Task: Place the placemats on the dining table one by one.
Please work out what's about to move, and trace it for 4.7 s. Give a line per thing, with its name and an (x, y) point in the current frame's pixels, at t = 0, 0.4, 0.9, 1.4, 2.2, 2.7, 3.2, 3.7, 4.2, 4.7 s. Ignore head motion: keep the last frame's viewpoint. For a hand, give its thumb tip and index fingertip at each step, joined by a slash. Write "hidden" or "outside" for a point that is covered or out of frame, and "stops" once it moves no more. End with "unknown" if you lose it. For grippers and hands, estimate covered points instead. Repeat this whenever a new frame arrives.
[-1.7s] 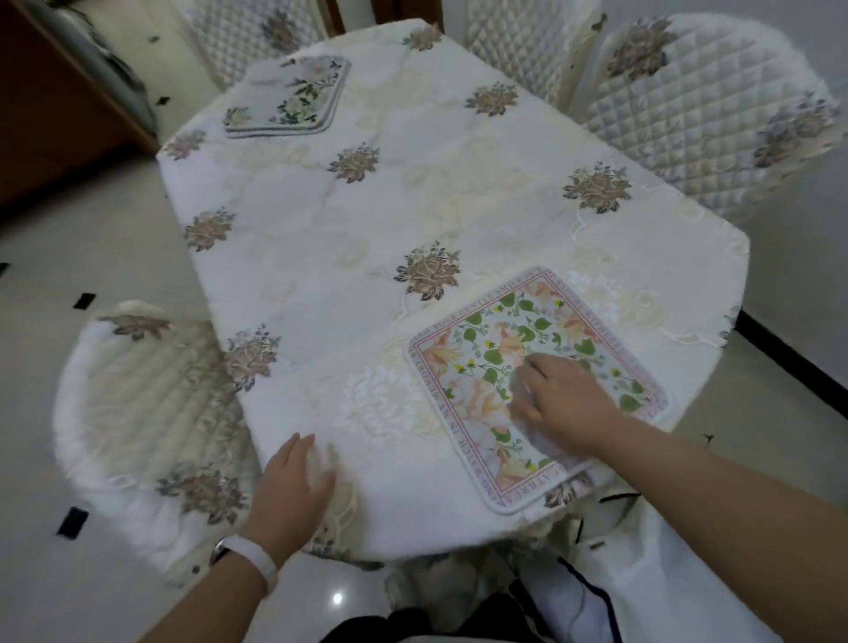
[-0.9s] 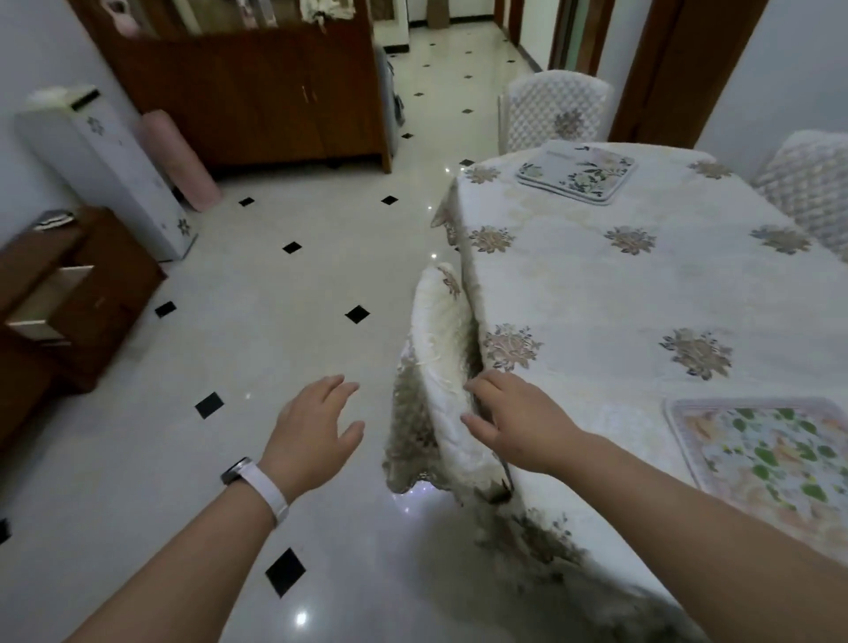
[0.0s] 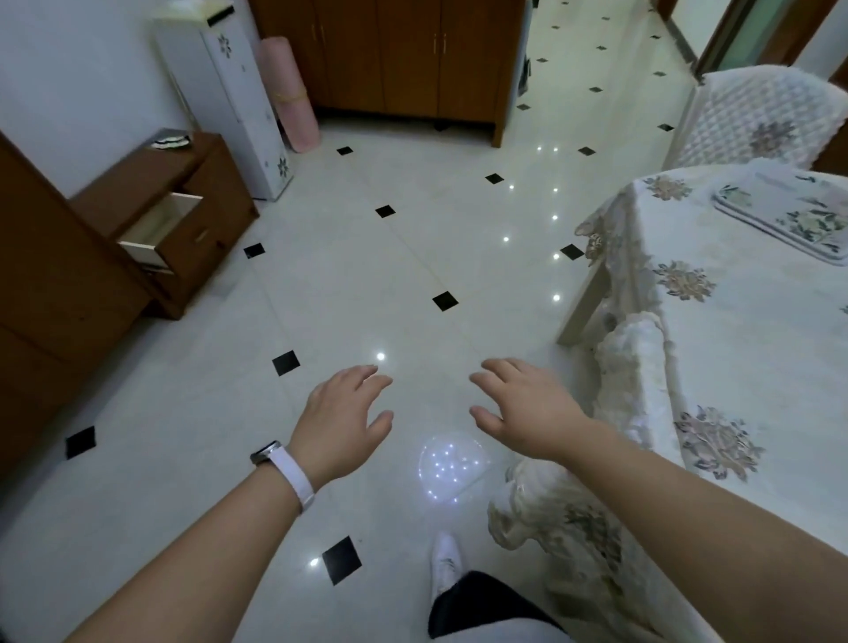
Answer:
left hand: (390, 411)/(386, 383) (378, 282)/(372, 260) (372, 220)/(369, 211) (367, 172)/(373, 168) (503, 137)/(508, 139) (563, 126)/(566, 129) (596, 97)/(602, 107) (634, 92)/(645, 104) (692, 109)/(702, 115) (757, 139)/(768, 146)
right hand: (475, 407)/(479, 382) (448, 277)/(451, 258) (434, 230)/(441, 218) (421, 193)/(436, 186) (553, 165)/(565, 164) (617, 155)/(627, 159) (640, 127)/(655, 133) (667, 132)/(687, 139) (713, 151)/(730, 163) (761, 189)/(774, 203)

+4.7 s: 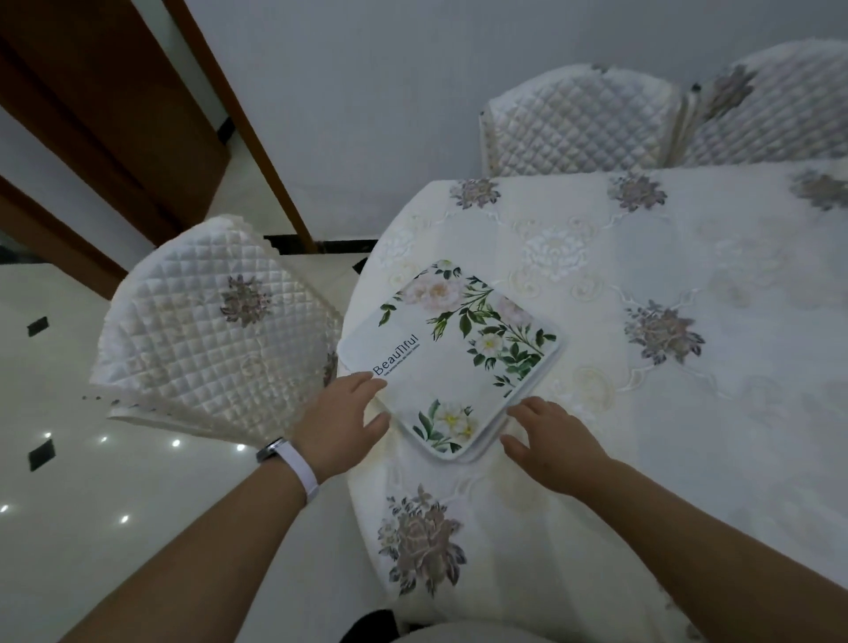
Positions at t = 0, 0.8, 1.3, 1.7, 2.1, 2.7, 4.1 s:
white floral "Beautiful" placemat: (448, 355) (439, 348) (441, 348) (473, 380) (566, 513) outside outside
left hand: (387, 413)/(380, 384) (384, 321)/(389, 306) (394, 306)/(392, 273) (429, 331)/(436, 321) (513, 422)/(520, 410) outside outside
right hand: (504, 433)/(507, 406) (473, 403)/(495, 394) (492, 384)/(501, 385) (535, 429)/(537, 420) (650, 625)/(654, 589) outside outside

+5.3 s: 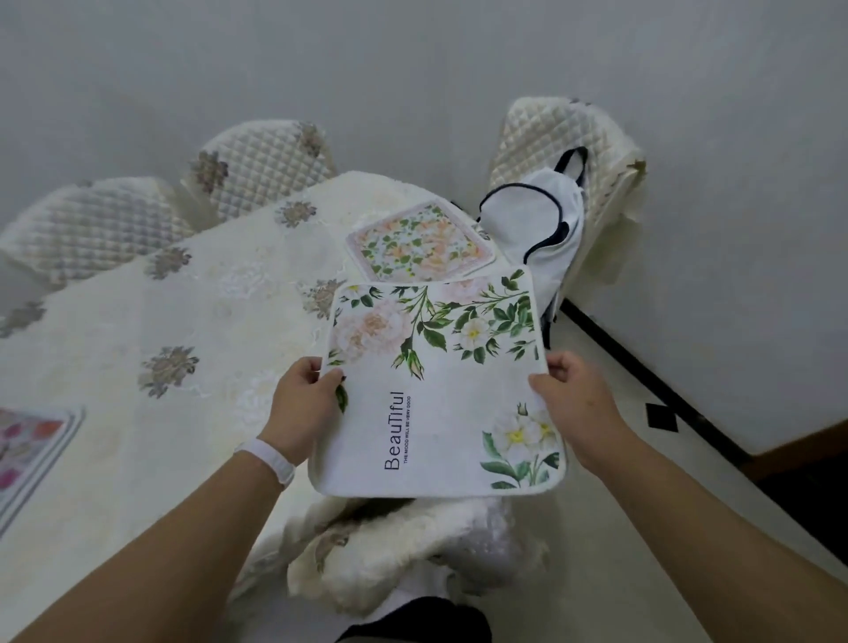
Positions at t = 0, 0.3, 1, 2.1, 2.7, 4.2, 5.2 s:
white floral "Beautiful" placemat: (437, 381) (390, 370) (335, 397) (345, 393) stops
left hand: (334, 367)/(337, 372) (305, 377)/(309, 379) (262, 424)/(264, 425) (326, 422)/(317, 405) (328, 370)/(316, 349) (373, 441)/(354, 413) (292, 491)/(250, 480)
right hand: (535, 377)/(530, 369) (467, 346)/(463, 342) (404, 361)/(402, 358) (379, 393)/(372, 371) (333, 376)/(326, 351) (385, 444)/(373, 414) (372, 387)/(369, 372)

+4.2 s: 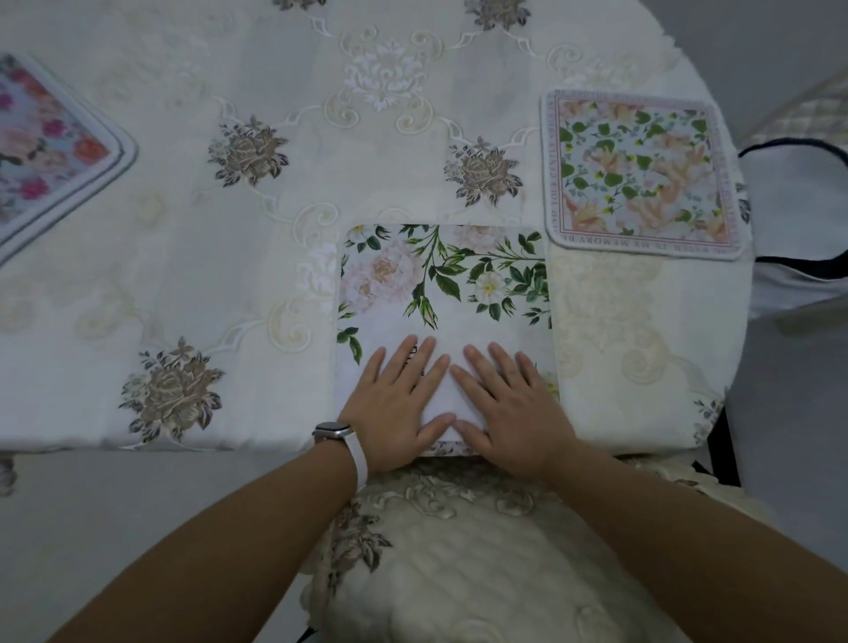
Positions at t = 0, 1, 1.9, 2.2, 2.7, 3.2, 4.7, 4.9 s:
left hand: (448, 411)/(440, 356) (340, 472)/(292, 410) outside outside outside outside outside outside
right hand: (459, 421)/(461, 368) (502, 378)/(501, 342) outside outside outside outside outside outside

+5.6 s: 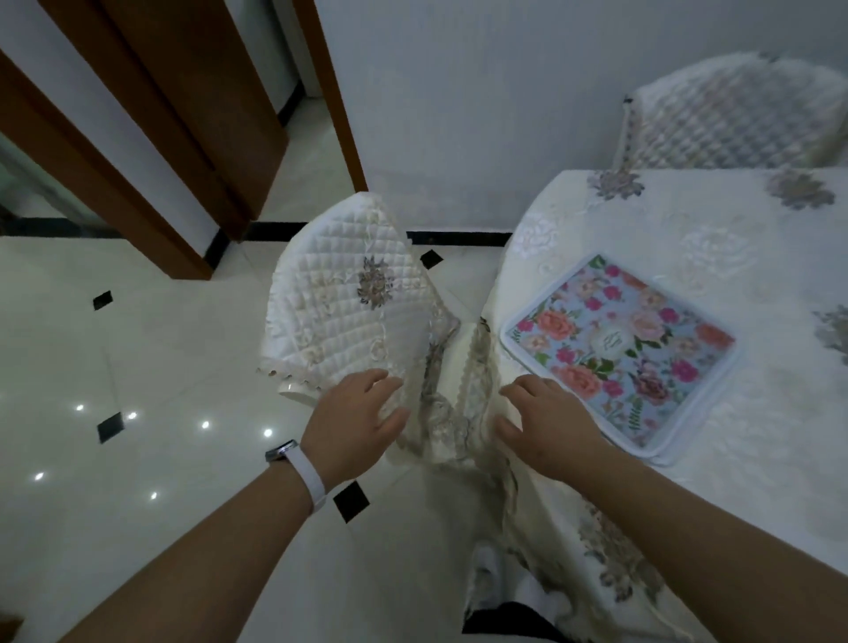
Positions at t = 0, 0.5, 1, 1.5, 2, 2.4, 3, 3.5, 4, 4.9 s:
blue placemat with pink roses: (615, 345) (615, 345) (615, 345) (610, 344) (610, 339) (598, 326) (450, 288) (274, 284) (118, 308) (174, 233)
left hand: (404, 408)/(395, 388) (510, 352)/(499, 338) (529, 321)/(526, 315) (559, 296)/(555, 281) (564, 287)/(562, 284) (541, 282)/(538, 278) (371, 265)/(368, 258) (179, 279)/(174, 272) (15, 312)/(11, 310) (98, 228)/(95, 225)
right hand: (495, 414)/(501, 390) (618, 402)/(626, 385) (649, 410)/(667, 413) (675, 379)/(700, 401) (669, 375)/(681, 379) (673, 361)/(683, 358) (531, 307)/(536, 302) (338, 287)/(343, 281) (161, 303)/(170, 295) (214, 219)/(219, 218)

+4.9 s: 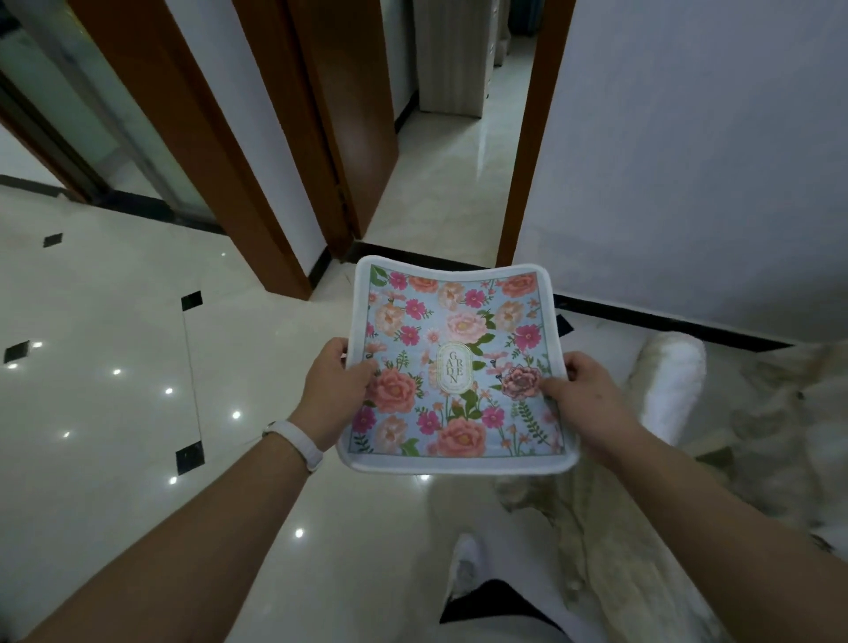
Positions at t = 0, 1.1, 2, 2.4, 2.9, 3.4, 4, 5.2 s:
blue placemat with pink roses: (453, 366) (472, 191) (609, 165) (728, 157) (815, 151) outside outside outside
left hand: (373, 356)/(368, 351) (424, 172)/(427, 168) (566, 142)/(566, 139) (677, 130)/(678, 128) (772, 125)/(777, 125) outside outside outside
right hand: (541, 376)/(544, 372) (528, 215)/(534, 213) (658, 196)/(666, 196) (781, 194)/(792, 193) outside outside outside outside

